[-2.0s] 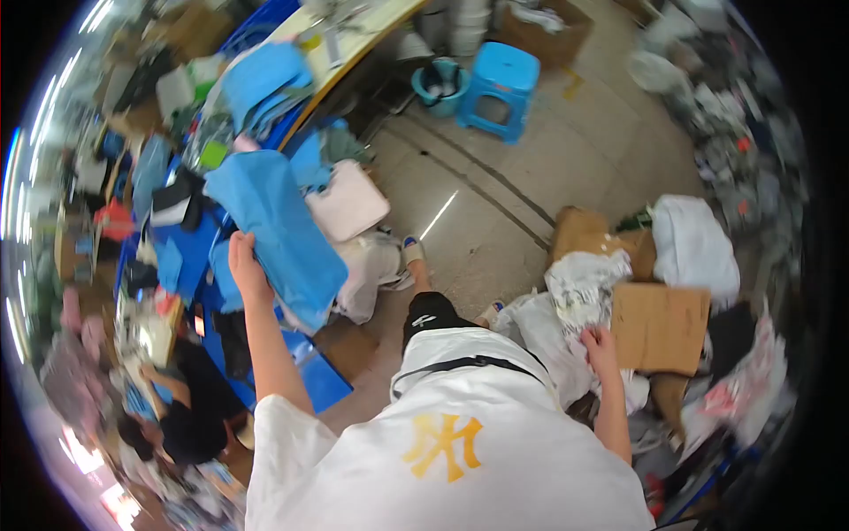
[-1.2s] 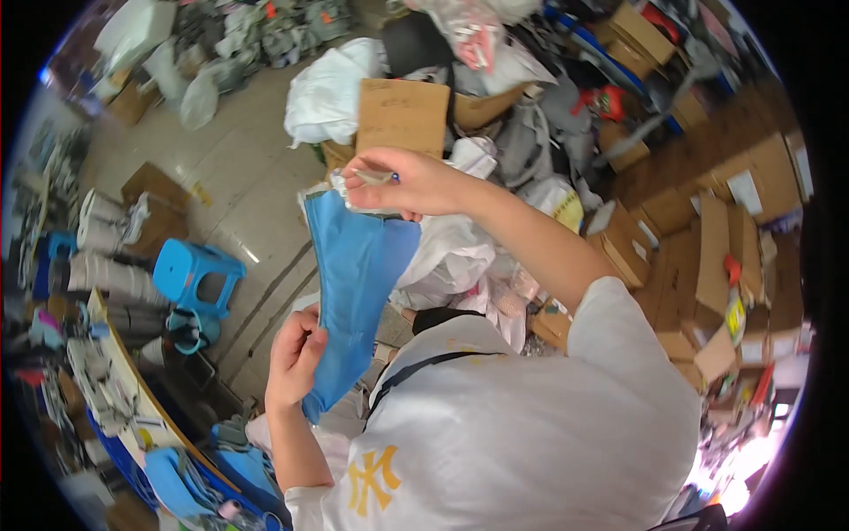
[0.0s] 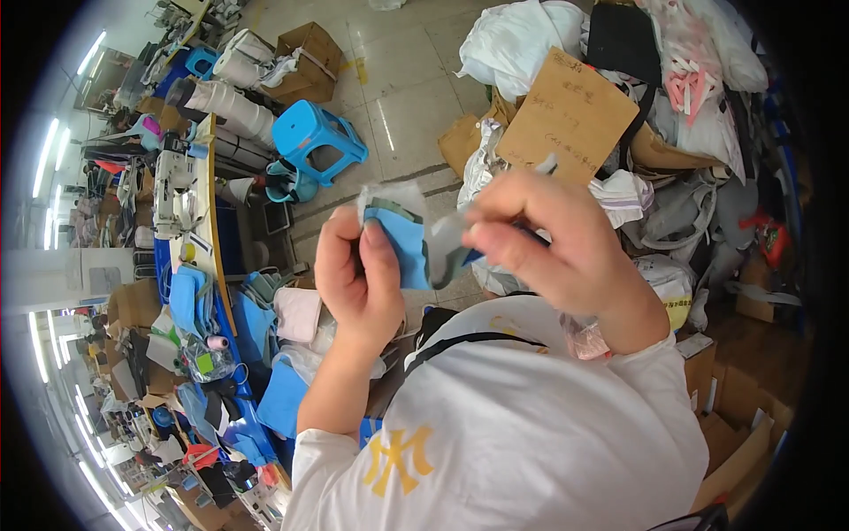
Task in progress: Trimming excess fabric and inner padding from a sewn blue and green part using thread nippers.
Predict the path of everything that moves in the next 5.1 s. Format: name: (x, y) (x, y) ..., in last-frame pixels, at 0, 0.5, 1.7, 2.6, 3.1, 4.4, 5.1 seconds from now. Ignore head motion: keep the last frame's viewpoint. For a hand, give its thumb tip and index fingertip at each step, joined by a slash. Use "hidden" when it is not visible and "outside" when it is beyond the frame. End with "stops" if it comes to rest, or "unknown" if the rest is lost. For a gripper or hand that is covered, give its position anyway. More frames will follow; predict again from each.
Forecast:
blue and green sewn fabric part: (409, 246) (431, 288) (465, 272) (453, 275) (453, 272) (461, 275) (477, 291)
thread nippers: (494, 232) (437, 242) (440, 222) (457, 231) (450, 232) (462, 223) (504, 220)
left hand: (370, 231)/(378, 221) (401, 257)/(383, 252) (414, 236)/(419, 233) (408, 249)/(401, 224) (402, 246)/(401, 217) (409, 233)/(408, 238) (421, 265)/(423, 244)
right hand: (481, 241)/(484, 230) (465, 256)/(474, 240) (468, 237)/(476, 221) (481, 241)/(495, 234) (481, 243)/(488, 233) (482, 241)/(494, 228) (481, 273)/(479, 215)

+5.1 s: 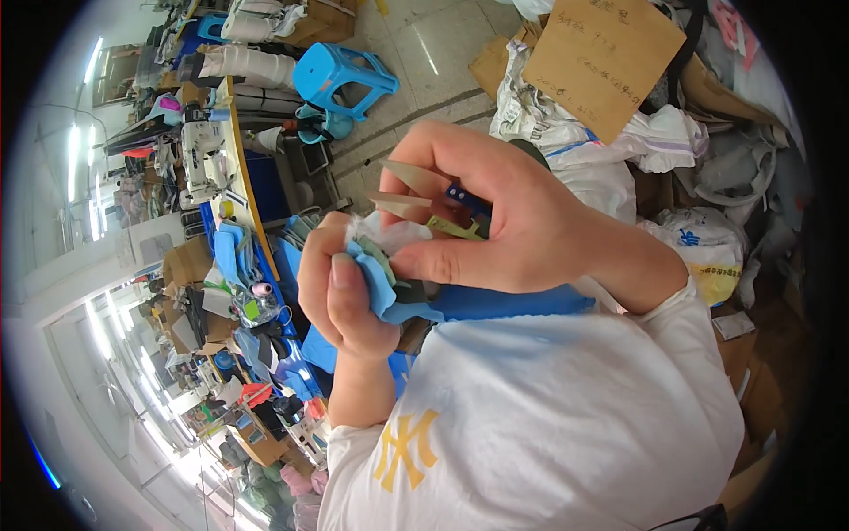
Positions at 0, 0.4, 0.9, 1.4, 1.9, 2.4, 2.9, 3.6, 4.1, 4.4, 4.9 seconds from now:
blue and green sewn fabric part: (405, 289) (409, 290) (403, 292) (412, 272) (428, 235) (440, 239) (430, 259) (406, 224) (406, 230) (404, 225) (403, 207)
thread nippers: (438, 203) (449, 212) (433, 211) (426, 215) (469, 155) (473, 141) (453, 196) (419, 259) (404, 216) (404, 211) (398, 194)
left hand: (332, 266)/(364, 227) (354, 273)/(376, 228) (350, 277)/(350, 227) (342, 234)/(334, 205) (364, 221)/(385, 218) (369, 248)/(375, 211) (394, 233)/(384, 215) (348, 239)/(345, 199) (372, 241)/(353, 220) (372, 235)/(361, 219) (369, 209)/(353, 196)
right hand: (404, 272)/(399, 202) (413, 279)/(401, 210) (396, 278)/(387, 223) (390, 247)/(376, 194) (413, 196)/(408, 128) (414, 200)/(414, 109) (421, 202)/(395, 150) (467, 257)/(450, 246) (450, 227)/(442, 212) (446, 223)/(439, 208) (442, 209)/(435, 187)

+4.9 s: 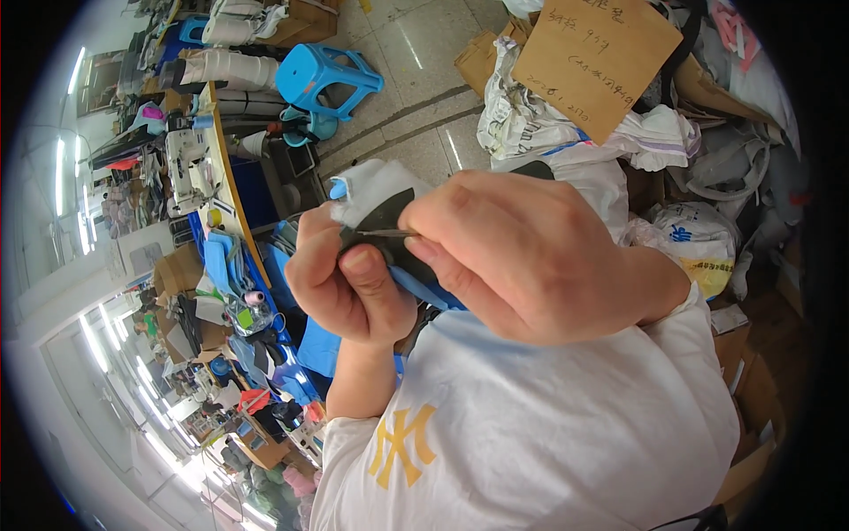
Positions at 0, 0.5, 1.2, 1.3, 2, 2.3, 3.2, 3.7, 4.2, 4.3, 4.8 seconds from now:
blue and green sewn fabric part: (398, 247) (400, 227) (434, 215) (426, 218) (395, 221) (398, 231) (392, 261) (391, 261) (418, 255) (415, 260) (395, 232)
thread nippers: (393, 234) (389, 214) (551, 12) (538, 4) (429, 139) (421, 151) (374, 224) (362, 222) (435, 135) (412, 169) (416, 146)
left hand: (363, 256)/(345, 234) (387, 231)/(353, 219) (379, 198)/(380, 190) (366, 201)/(366, 191) (351, 214)/(358, 212) (366, 221)/(380, 195) (348, 253)/(355, 213) (350, 244)/(349, 219) (351, 241)/(351, 195) (352, 243)/(346, 196) (342, 222)/(358, 204)
right hand: (439, 246)/(431, 228) (444, 226)/(430, 207) (418, 113)/(423, 50) (416, 93)/(425, 1) (381, 173)/(374, 109) (367, 190)/(359, 124) (405, 237)/(417, 227) (398, 236)/(411, 225) (385, 164)/(389, 108) (369, 211)/(364, 138) (368, 188)/(368, 121)

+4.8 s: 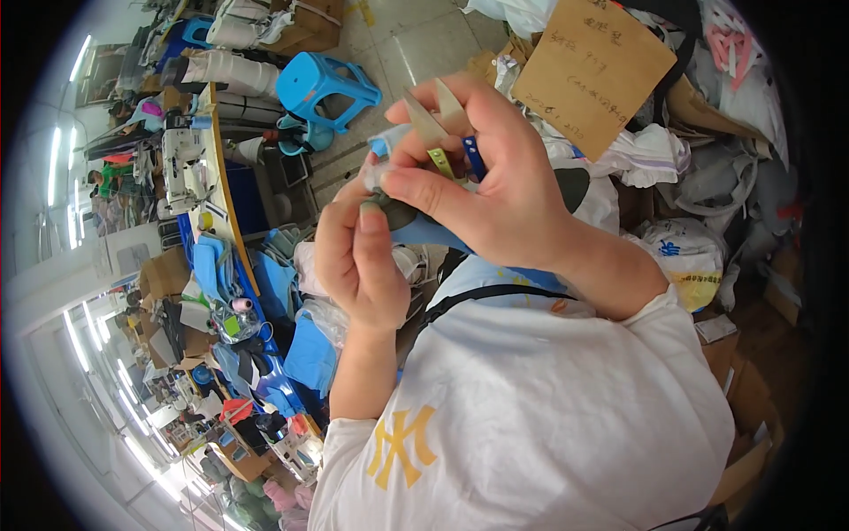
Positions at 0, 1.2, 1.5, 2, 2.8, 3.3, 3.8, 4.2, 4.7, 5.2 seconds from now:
blue and green sewn fabric part: (418, 223) (415, 255) (422, 252) (439, 256) (442, 244) (429, 238) (418, 246) (452, 261) (448, 212) (447, 235)
thread nippers: (447, 139) (394, 210) (395, 201) (440, 167) (446, 159) (504, 200) (409, 217) (472, 190) (478, 107) (452, 148)
left hand: (363, 213)/(377, 198) (365, 234)/(360, 205) (368, 213)/(375, 189) (378, 232)/(394, 215) (405, 226)/(412, 188) (382, 232)/(387, 196) (388, 235)/(391, 224) (417, 231)/(414, 227) (390, 233)/(385, 245) (407, 228)/(410, 193)
right hand: (396, 176)/(403, 111) (426, 226)/(427, 216) (425, 224)/(427, 209) (400, 219)/(409, 160) (397, 196)/(405, 158) (459, 194)/(468, 176) (443, 230)/(451, 221) (429, 192)/(434, 177) (425, 154)/(424, 68) (403, 197)/(386, 123)

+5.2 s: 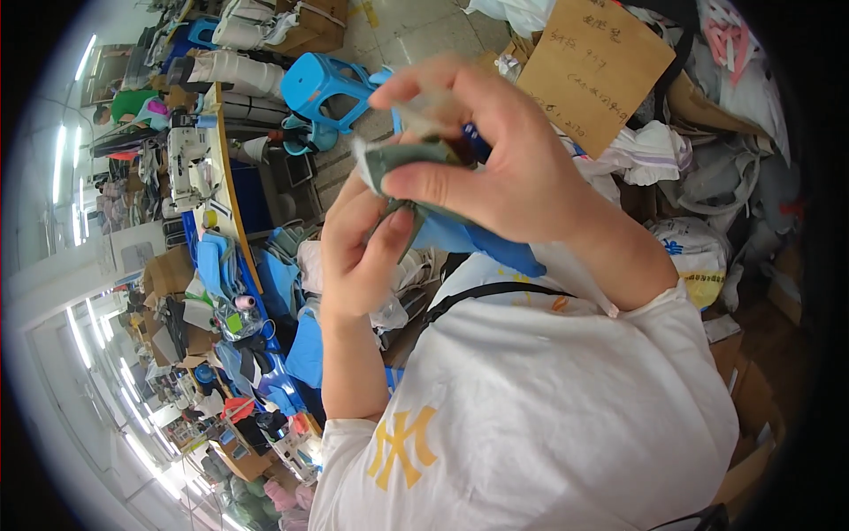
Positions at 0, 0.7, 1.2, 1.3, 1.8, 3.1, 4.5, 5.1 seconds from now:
blue and green sewn fabric part: (444, 219) (414, 220) (413, 229) (414, 229) (436, 236) (399, 226) hidden (499, 192)
thread nippers: (448, 130) (405, 193) (402, 202) (404, 201) (502, 88) (403, 182) (62, 215) hidden
left hand: (406, 214)/(409, 179) (385, 213)/(380, 228) (372, 233)/(376, 184) (371, 233)/(377, 186) (365, 229)/(368, 173) (366, 235)/(378, 179) (364, 240)/(370, 217) (376, 217)/(372, 185)
right hand: (400, 178)/(384, 106) (444, 200)/(456, 191) (440, 209)/(452, 200) (438, 208)/(449, 199) (428, 132)/(442, 64) (379, 223)/(344, 135) unknown

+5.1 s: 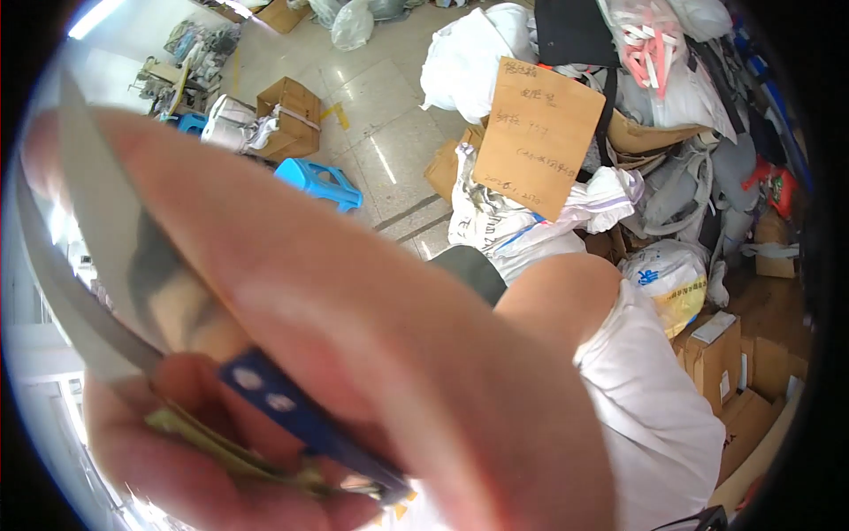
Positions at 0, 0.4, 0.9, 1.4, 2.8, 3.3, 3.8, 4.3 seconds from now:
blue and green sewn fabric part: (464, 272) (371, 303) (352, 328) (367, 339) (315, 349) (318, 372) (332, 369) (313, 380)
thread nippers: (212, 352) (355, 238) (340, 318) (326, 307) (299, 360) (301, 358) (275, 332) (278, 323)
left hand: (365, 303)/(360, 278) (329, 313)/(328, 291) (323, 338)/(324, 331) (343, 345)/(336, 343) (291, 346)/(296, 349) (293, 364)/(298, 365) (309, 362)/(310, 365) (304, 379)/(306, 372)
right hand: (374, 520)/(260, 145) (333, 262)/(333, 248) (365, 316)/(362, 308) (337, 314)/(331, 306) (283, 358)/(285, 347) (305, 369)/(310, 359) (261, 349)/(259, 319) (271, 338)/(243, 310)

